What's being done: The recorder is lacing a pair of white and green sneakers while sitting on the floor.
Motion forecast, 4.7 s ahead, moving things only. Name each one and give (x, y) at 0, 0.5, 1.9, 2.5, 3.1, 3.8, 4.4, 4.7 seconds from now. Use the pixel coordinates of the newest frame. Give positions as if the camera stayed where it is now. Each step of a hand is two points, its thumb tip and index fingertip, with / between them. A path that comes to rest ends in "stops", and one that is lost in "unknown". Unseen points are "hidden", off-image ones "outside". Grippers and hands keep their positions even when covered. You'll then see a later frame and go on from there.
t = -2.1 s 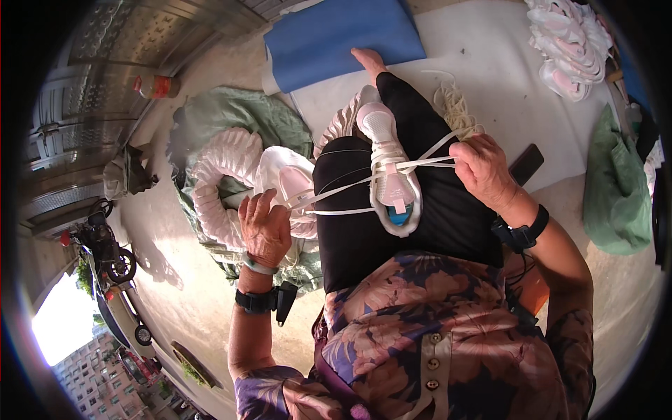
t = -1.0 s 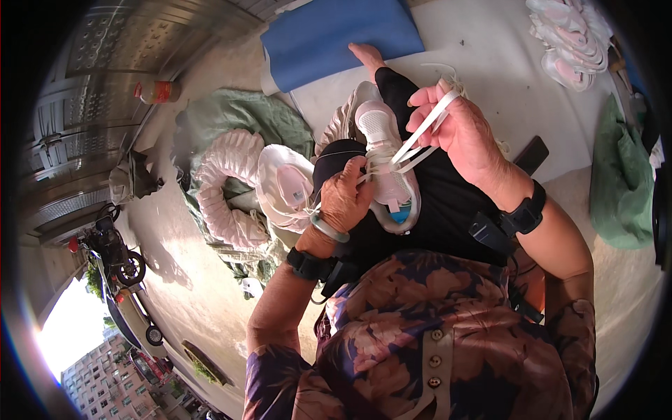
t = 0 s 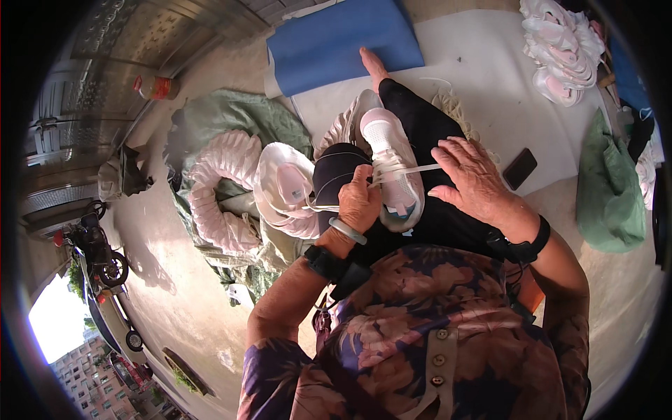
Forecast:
flat white shoelace: (404, 170) (397, 169) (394, 155) stops
left hand: (371, 187)/(371, 172) (373, 180)/(373, 167) (383, 170)/(374, 159) (381, 161)/(383, 159) (383, 168)/(382, 166) (373, 175)/(376, 170) (370, 173)/(367, 175) (367, 169)/(368, 169)
right hand: (437, 189)/(439, 152) (417, 183)/(416, 167) (414, 171)/(417, 159) (412, 162)/(411, 154) (410, 167)/(409, 149) (409, 175)/(411, 148) (411, 168)/(412, 151) (415, 158)/(408, 152)

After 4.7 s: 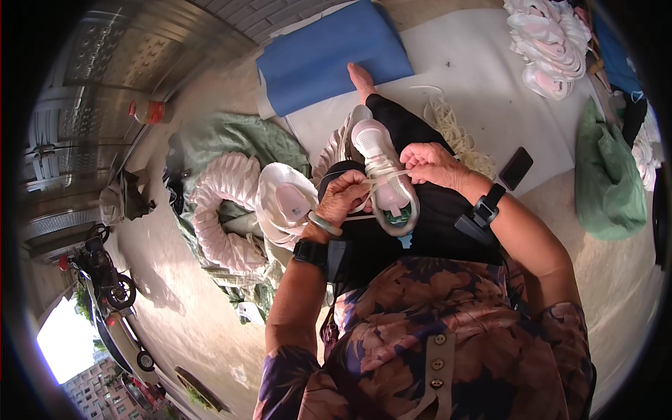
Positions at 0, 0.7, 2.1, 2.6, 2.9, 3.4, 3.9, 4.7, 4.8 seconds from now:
flat white shoelace: (387, 174) (385, 174) (381, 171) (379, 173) (381, 171) (380, 169) (390, 160) (382, 159) (382, 161)
left hand: (364, 188)/(365, 188) (363, 184)/(360, 185) (366, 185)/(367, 185) (364, 185)/(366, 185) (368, 184)/(370, 182) (368, 182)/(368, 172) (384, 176)/(381, 162) (373, 175)/(373, 171) (371, 176)/(372, 172)
right hand: (410, 174)/(403, 167) (408, 171)/(405, 165) (401, 173)/(401, 173) (395, 179)/(396, 177) (398, 166)/(396, 162) (397, 170)/(390, 166) (394, 147)/(392, 146) (395, 176)/(383, 167) (395, 176)/(383, 168)

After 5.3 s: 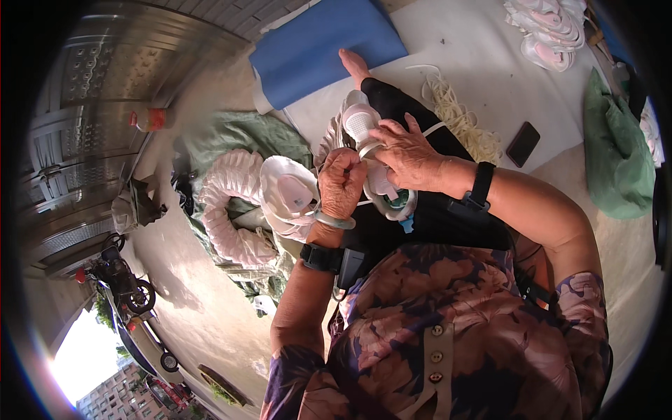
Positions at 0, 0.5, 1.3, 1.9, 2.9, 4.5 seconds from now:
flat white shoelace: (369, 150) (402, 166) (420, 181) (387, 161) (386, 160) (378, 156)
left hand: (361, 166)/(359, 159) (357, 188)/(353, 171) (352, 192)/(354, 176) (322, 191)/(325, 189) (356, 179)/(351, 175) (221, 232)/(221, 232)
right hand: (394, 172)/(388, 164) (454, 195)/(459, 191) (489, 269)/(498, 260) (512, 153)/(524, 152) (419, 146)/(420, 140) (557, 99)/(559, 96)

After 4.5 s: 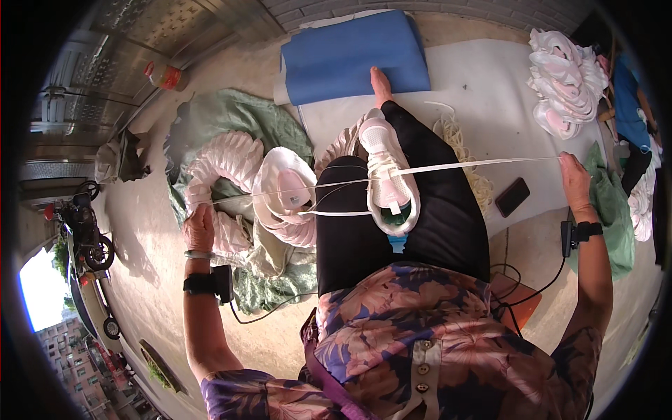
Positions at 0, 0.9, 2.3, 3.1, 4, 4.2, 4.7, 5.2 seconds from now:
left hand: (210, 206)/(209, 206) (372, 196)/(371, 192) (364, 173)/(364, 178) (366, 183)/(367, 190) (372, 178)/(371, 183) (384, 173)/(380, 176) (379, 187)/(376, 185) (378, 189)/(373, 188)
right hand: (558, 162)/(560, 160) (413, 185)/(419, 188) (429, 172)/(429, 171) (414, 176)/(416, 175) (417, 179)/(426, 178) (417, 178)/(425, 176) (396, 189)/(395, 185) (408, 189)/(413, 191)

